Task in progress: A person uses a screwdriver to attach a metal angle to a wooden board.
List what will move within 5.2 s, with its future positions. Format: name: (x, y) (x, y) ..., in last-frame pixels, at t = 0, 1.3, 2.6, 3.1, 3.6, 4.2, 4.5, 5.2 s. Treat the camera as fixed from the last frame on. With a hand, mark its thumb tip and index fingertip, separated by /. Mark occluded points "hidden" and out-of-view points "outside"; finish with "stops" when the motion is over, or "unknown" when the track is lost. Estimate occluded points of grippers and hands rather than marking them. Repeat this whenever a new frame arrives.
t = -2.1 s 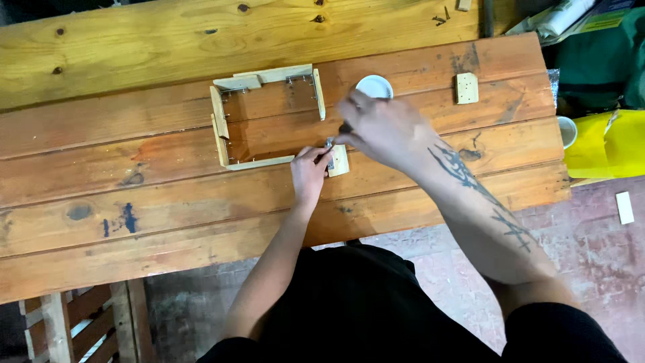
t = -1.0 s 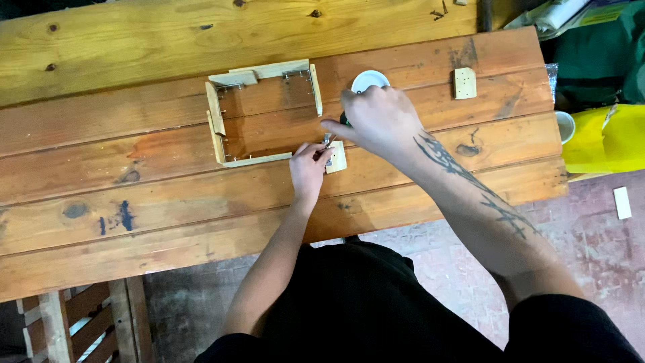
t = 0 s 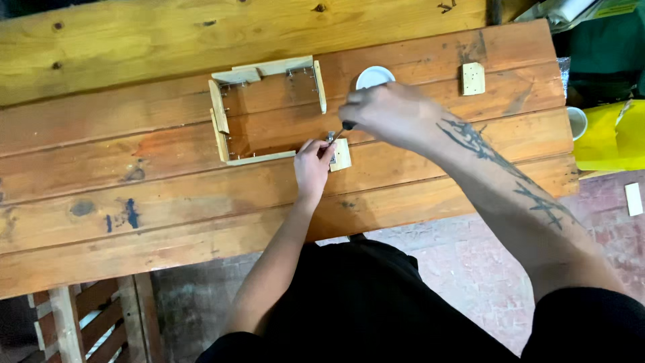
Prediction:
green and black screwdriver: (347, 126) (338, 120) (346, 123) (345, 130) (344, 129) (344, 133) (336, 135) (337, 131)
right hand: (359, 120)/(354, 122) (376, 129)/(336, 127) (335, 131)/(366, 110) (337, 134)/(355, 108) (349, 139)/(347, 115) (349, 136)/(353, 130) (341, 144)/(351, 122) (367, 132)/(346, 130)

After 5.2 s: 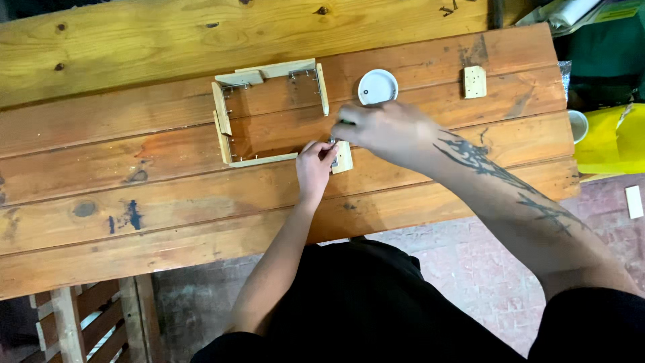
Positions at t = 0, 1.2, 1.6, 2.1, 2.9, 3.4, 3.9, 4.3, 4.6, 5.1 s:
green and black screwdriver: (340, 133) (356, 128) (363, 133) (365, 131) (360, 130) (347, 135) (338, 139) (336, 140) (342, 133) (339, 142)
right hand: (370, 134)/(349, 132) (356, 141)/(359, 119) (359, 140)/(368, 120) (363, 134)/(375, 116) (356, 129)/(375, 109) (351, 135)/(363, 132) (356, 135)/(346, 136) (354, 136)/(346, 131) (344, 136)/(358, 127) (337, 135)/(367, 130)

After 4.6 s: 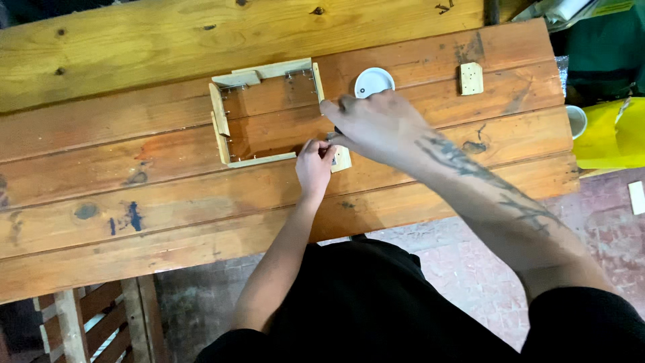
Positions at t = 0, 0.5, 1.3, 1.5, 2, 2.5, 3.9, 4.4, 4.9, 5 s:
green and black screwdriver: (337, 132) (334, 142) (334, 141) (334, 140) (332, 139) (334, 128) (349, 142) (341, 128) stops
right hand: (339, 135)/(352, 126) (332, 135)/(361, 129) (348, 138)/(345, 129) (350, 138)/(346, 130) (347, 136)/(345, 130) (349, 141)/(341, 137) (348, 149)/(354, 124) (340, 144)/(342, 115) (344, 146)/(343, 115) (355, 134)/(347, 122)

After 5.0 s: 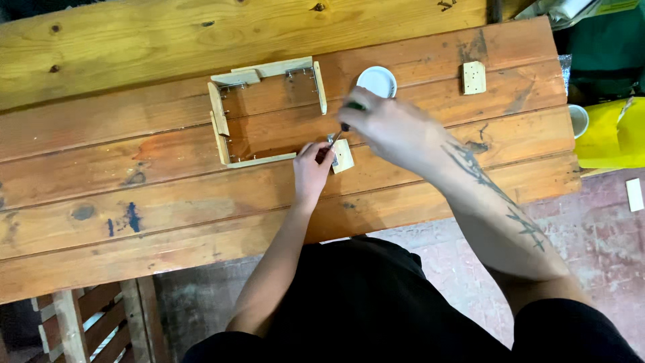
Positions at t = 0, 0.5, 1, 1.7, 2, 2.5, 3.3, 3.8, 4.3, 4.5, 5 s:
green and black screwdriver: (345, 126) (341, 132) (344, 133) (423, 132) (409, 147) (394, 146) (390, 142) stops
left hand: (331, 150)/(329, 144) (331, 150)/(330, 145) (334, 150)/(331, 145) (342, 154)/(333, 146) (343, 152)/(332, 147) (340, 152)/(333, 145) (340, 155)/(328, 137) stops
right hand: (355, 134)/(347, 123) (349, 143)/(341, 128) (347, 138)/(349, 128) (421, 140)/(439, 130) (413, 157)/(428, 150) (401, 159)/(412, 152) (348, 144)/(348, 138) (349, 146)/(350, 139) (348, 147)/(346, 141) stops

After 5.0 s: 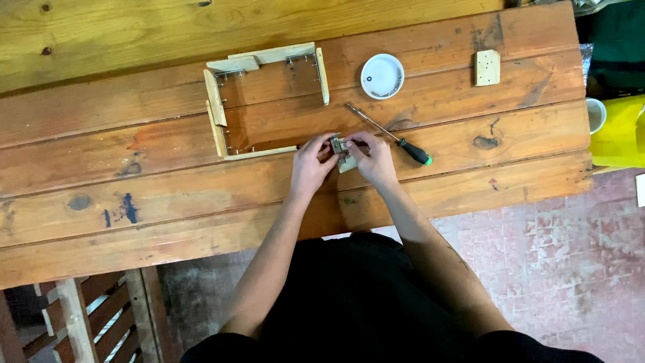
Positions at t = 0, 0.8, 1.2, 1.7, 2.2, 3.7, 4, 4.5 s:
right hand: (348, 144)/(344, 140) (341, 141)/(341, 138) (344, 141)/(344, 141) (349, 139)/(347, 136) (361, 139)/(355, 132) (339, 146)/(339, 145) stops

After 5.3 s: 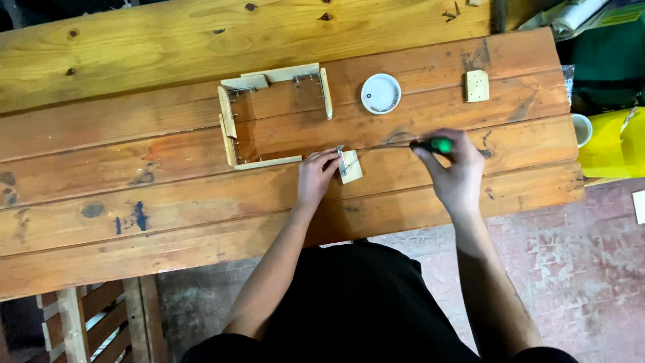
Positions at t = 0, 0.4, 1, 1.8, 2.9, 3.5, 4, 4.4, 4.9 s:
green and black screwdriver: (415, 145) (374, 135) (368, 134) (374, 132) (345, 125) stops
right hand: (411, 153)/(428, 135) (377, 132)/(392, 111) (367, 130)/(379, 111) (376, 126)/(388, 107) (342, 118)/(354, 100) (345, 133)/(358, 113) (345, 126)/(361, 100) (341, 118)/(384, 108) (324, 113)/(370, 101)

